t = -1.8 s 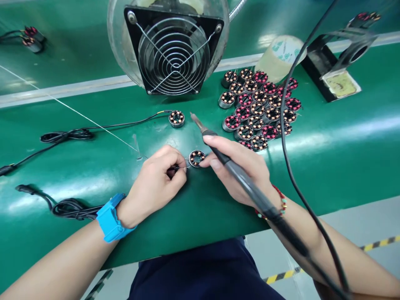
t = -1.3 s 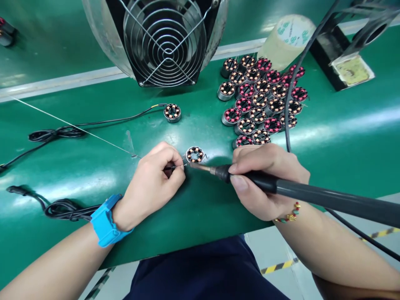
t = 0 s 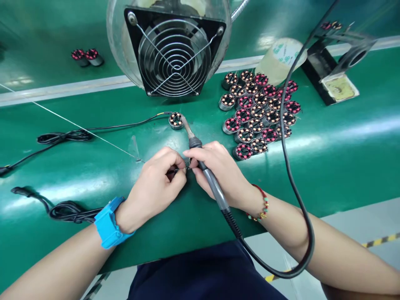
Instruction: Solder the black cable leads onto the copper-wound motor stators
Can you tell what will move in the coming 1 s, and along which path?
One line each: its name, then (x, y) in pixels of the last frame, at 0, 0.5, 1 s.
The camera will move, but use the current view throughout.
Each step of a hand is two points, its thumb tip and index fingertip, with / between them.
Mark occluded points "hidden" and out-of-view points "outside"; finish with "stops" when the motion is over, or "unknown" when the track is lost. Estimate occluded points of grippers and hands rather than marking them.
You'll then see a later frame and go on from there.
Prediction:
black cable: (72, 212) (62, 214) (56, 215)
left hand: (178, 170)/(182, 172) (181, 166)/(178, 172) (189, 169)/(189, 178)

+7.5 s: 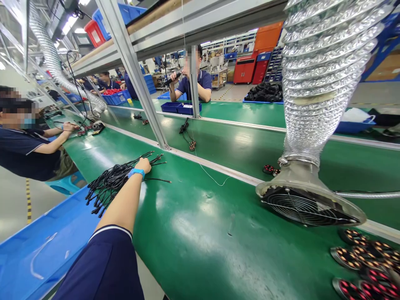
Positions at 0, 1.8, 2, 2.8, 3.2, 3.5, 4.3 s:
bundle of black cables: (119, 178) (182, 243) (194, 255) (212, 269) stops
pair of red-wound stators: (271, 170) (271, 170) (271, 170) (231, 158) (245, 212) (335, 284) outside
thin solder wire: (209, 175) (209, 175) (209, 175) (209, 175) (209, 175) (209, 175) (217, 171)
left hand: (153, 164)/(150, 161) (213, 270)/(217, 274) outside (240, 159)/(235, 155) (255, 220)/(253, 215) outside (233, 187)/(229, 188)

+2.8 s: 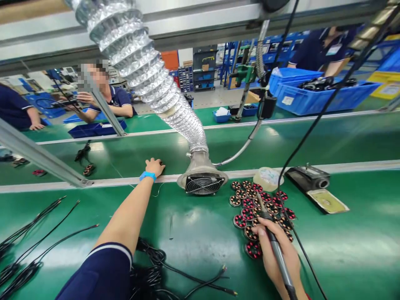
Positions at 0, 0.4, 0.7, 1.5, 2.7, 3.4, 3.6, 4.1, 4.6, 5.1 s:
soldering iron: (275, 246) (277, 255) (290, 254) (268, 260) (230, 254) (230, 256) (231, 255) (232, 254) (236, 251) (241, 253)
pair of red-wound stators: (161, 166) (179, 209) (236, 223) (240, 238) hidden hidden hidden hidden hidden hidden
copper-wound stator: hidden hidden hidden (233, 240) (218, 244) (219, 246) (220, 245) (220, 245) (224, 242) (225, 242)
thin solder wire: (138, 191) (138, 191) (138, 191) (143, 187) (169, 216) stops
left hand: (167, 165)/(163, 162) (183, 212)/(183, 209) (232, 251)/(239, 230) (165, 192)/(164, 194) (212, 238)/(209, 243) (216, 241)/(208, 249) (217, 234)/(209, 245) (214, 246)/(212, 253) (210, 282)/(209, 296) (210, 286)/(209, 289)
right hand: (260, 228)/(255, 219) (259, 236)/(255, 225) (270, 234)/(265, 223) (255, 247)/(245, 233) (222, 253)/(217, 234) (218, 250)/(215, 235) (218, 251)/(216, 234) (219, 251)/(217, 234) (226, 247)/(222, 229) (231, 245)/(225, 232)

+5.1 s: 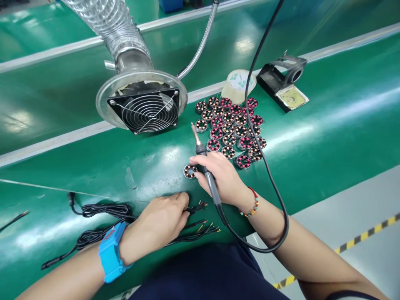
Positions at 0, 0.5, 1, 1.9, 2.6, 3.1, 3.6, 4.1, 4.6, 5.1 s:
soldering iron: (208, 175) (213, 170) (214, 169) (207, 175) (198, 177) (227, 181) (225, 183) (215, 179) (191, 173) (189, 176)
copper-wound stator: (190, 172) (189, 171) (189, 171) (189, 171) (186, 170) (186, 170) (186, 170) (186, 170) (182, 170) hidden
black cable: (107, 210) (103, 210) (102, 209) (98, 209) (91, 207) (96, 204) (100, 202) (99, 204) (92, 208) (88, 212)
left hand: (183, 210)/(183, 212) (182, 188)/(177, 195) (182, 186)/(178, 192) (186, 179)/(185, 189) (173, 172)/(171, 176) (173, 172)/(172, 176) (173, 172)/(172, 176) (172, 171)/(173, 175) (173, 171)/(171, 175) (170, 170)/(168, 170)
right hand: (197, 172)/(188, 162) (199, 171)/(196, 154) (195, 174)/(196, 154) (191, 181)/(190, 166) (190, 173)/(181, 162) (201, 174)/(200, 171) (201, 178)/(201, 177) (193, 175)/(188, 158) (182, 168)/(170, 155) (182, 171)/(169, 161)

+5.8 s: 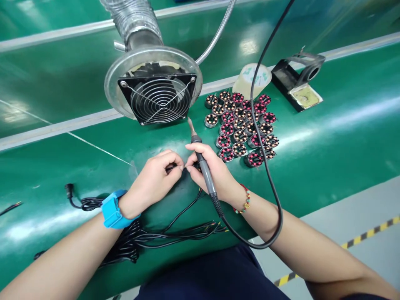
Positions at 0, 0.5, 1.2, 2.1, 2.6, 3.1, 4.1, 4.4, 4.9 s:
soldering iron: (204, 168) (199, 170) (241, 201) (242, 201) (225, 186) (202, 168) (208, 169) (209, 169) (210, 174)
black cable: (95, 203) (98, 202) (102, 198) (106, 197) (104, 199) stops
left hand: (180, 166)/(182, 171) (178, 166)/(179, 170) (178, 167)/(179, 171) (180, 167)/(180, 170) (179, 167)/(179, 170) (182, 163)/(181, 166) (182, 162)/(184, 163) (184, 164)/(190, 166) (179, 165)/(184, 169)
right hand: (192, 165)/(186, 149) (190, 163)/(179, 150) (214, 188)/(216, 182) (212, 189)/(215, 183) (202, 172)/(193, 159) (194, 160)/(184, 146) (194, 162)/(190, 146) (194, 164)/(191, 146) (200, 167)/(186, 154)

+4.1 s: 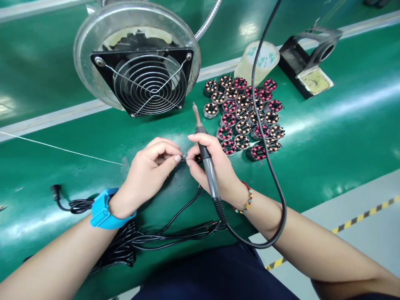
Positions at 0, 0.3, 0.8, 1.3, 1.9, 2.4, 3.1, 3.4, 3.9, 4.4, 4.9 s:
soldering iron: (208, 165) (209, 165) (210, 170) (207, 165) (255, 187) (251, 200) (243, 188) (214, 171) (202, 164) stops
black cable: (83, 205) (82, 206) (85, 206) (84, 206) (88, 204) (93, 201) (92, 202) (88, 204) (76, 206) (79, 208) (79, 208)
right hand: (192, 157)/(186, 140) (192, 159)/(188, 140) (199, 163)/(183, 149) (192, 155)/(180, 142) (221, 174)/(218, 163) (216, 187)/(214, 181) (211, 176)/(204, 158) (195, 160)/(183, 150) (192, 157)/(181, 140) (190, 162)/(179, 146) (192, 158)/(181, 145)

